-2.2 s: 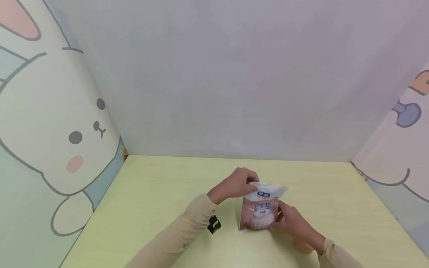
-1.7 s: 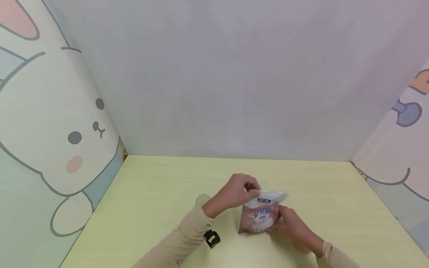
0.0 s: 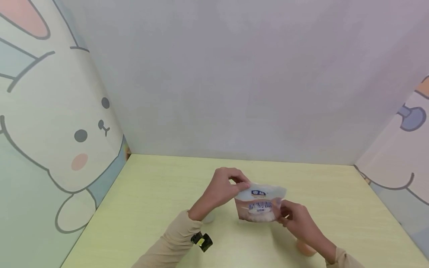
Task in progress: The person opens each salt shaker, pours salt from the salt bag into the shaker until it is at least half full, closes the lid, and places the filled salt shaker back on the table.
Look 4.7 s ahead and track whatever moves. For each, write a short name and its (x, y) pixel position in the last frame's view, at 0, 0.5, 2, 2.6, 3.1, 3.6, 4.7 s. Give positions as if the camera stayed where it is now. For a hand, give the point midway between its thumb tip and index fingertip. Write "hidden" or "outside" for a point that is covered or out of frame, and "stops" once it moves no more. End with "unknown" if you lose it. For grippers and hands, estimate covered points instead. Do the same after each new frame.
pink and white salt bag: hidden (254, 201) (241, 195) (238, 197) (235, 197) (234, 196) (233, 192)

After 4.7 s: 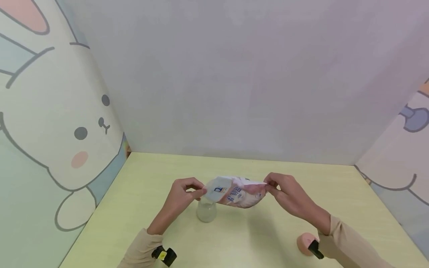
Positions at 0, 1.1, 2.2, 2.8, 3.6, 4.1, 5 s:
right hand: (266, 190) (262, 183) stops

